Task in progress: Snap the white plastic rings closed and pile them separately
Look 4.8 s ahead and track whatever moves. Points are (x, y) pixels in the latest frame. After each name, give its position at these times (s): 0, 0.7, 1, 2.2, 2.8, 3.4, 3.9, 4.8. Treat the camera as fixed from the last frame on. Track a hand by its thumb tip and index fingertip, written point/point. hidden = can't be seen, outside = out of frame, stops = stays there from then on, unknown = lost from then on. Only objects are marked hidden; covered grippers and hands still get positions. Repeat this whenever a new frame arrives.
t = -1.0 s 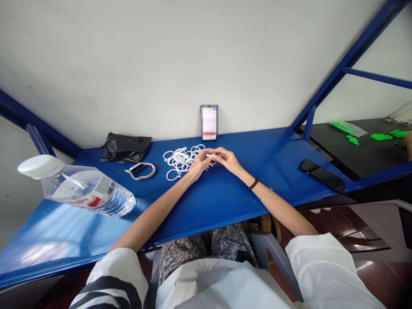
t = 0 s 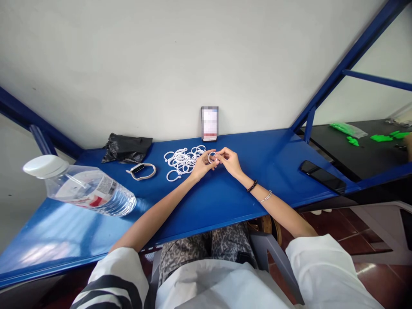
left hand: (221, 162)/(217, 151) (216, 158)/(210, 147) (217, 158)/(211, 149) (219, 161)/(213, 153) (216, 157)/(216, 159) (213, 156)/(214, 159) (216, 159)/(216, 161) (217, 158)/(216, 166)

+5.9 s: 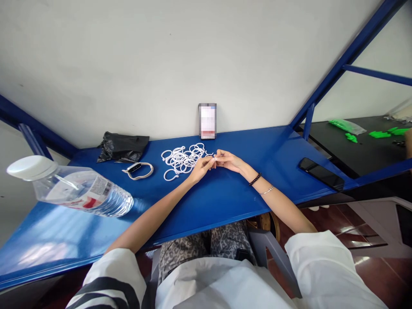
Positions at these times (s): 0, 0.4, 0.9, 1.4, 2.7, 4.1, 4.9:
left hand: (216, 159)/(215, 169) (217, 159)/(211, 170) (215, 157)/(212, 168) (213, 155)/(214, 163) (214, 155)/(213, 153) (216, 158)/(215, 165) (215, 157)/(215, 164)

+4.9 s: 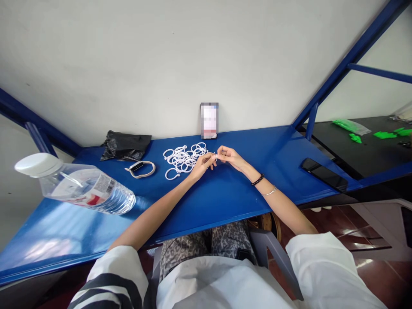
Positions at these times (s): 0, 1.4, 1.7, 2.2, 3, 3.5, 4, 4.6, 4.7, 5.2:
left hand: (217, 156)/(217, 163) (212, 152)/(209, 154) (212, 152)/(210, 153) (214, 153)/(213, 152) (213, 153)/(212, 153) (212, 152)/(214, 155) stops
right hand: (216, 156)/(219, 155) (217, 154)/(213, 144) (215, 157)/(211, 144) (216, 157)/(211, 147) (213, 159)/(213, 148) (212, 157)/(214, 153) (215, 152)/(212, 149) (217, 149)/(216, 151) stops

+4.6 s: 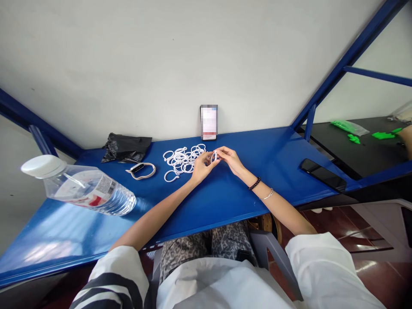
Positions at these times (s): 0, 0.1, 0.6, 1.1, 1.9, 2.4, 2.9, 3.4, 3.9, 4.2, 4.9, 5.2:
left hand: (220, 160)/(216, 154) (220, 161)/(216, 155) (221, 161)/(215, 156) (217, 158)/(212, 150) (217, 157)/(214, 154) (219, 160)/(215, 156) (218, 158)/(213, 148) (215, 159)/(214, 148) (219, 160)/(212, 151) (219, 160)/(212, 152) (213, 155)/(212, 155) (212, 154)/(211, 154)
right hand: (216, 151)/(215, 152) (217, 151)/(215, 153) (217, 152)/(216, 154) (216, 152)/(213, 151) (217, 151)/(214, 152) (217, 152)/(217, 153) (214, 155)/(212, 151) (211, 160)/(206, 155) (218, 152)/(216, 150) (217, 152)/(214, 151) (218, 148)/(214, 149) (217, 149)/(213, 151)

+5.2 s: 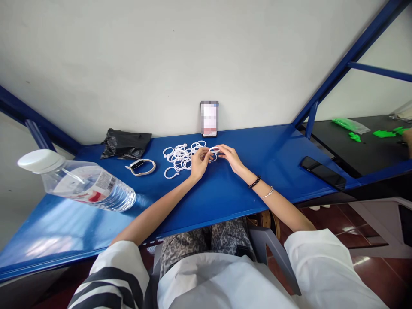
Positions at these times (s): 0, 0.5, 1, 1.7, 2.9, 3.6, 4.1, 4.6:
white plastic snap ring: (214, 150) (211, 151) (213, 150) (217, 151) (231, 146) stops
white plastic snap ring: (212, 157) (212, 157) (212, 157) (212, 157) (212, 157) (214, 159) (215, 154) (217, 150)
left hand: (213, 150)/(211, 151) (211, 150)/(210, 147) (213, 152)/(212, 146) (217, 155)/(215, 147) (201, 155)/(213, 157) unknown
right hand: (218, 146)/(214, 148) (211, 155)/(213, 146) (215, 151)/(214, 144) (221, 144)/(218, 144) (228, 146)/(224, 140) (216, 155)/(212, 156) (217, 149)/(214, 148) (219, 149)/(216, 143)

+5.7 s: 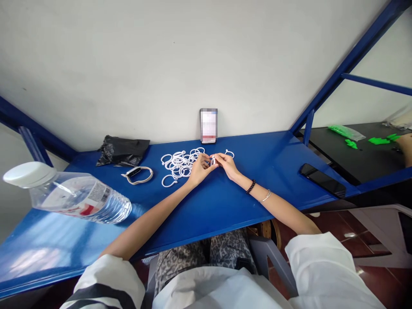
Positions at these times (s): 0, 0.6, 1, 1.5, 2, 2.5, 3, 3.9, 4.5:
left hand: (218, 165)/(209, 159) (215, 162)/(207, 155) (214, 163)/(208, 155) (211, 160)/(213, 158) (209, 158)/(208, 157) (209, 159)/(210, 158) stops

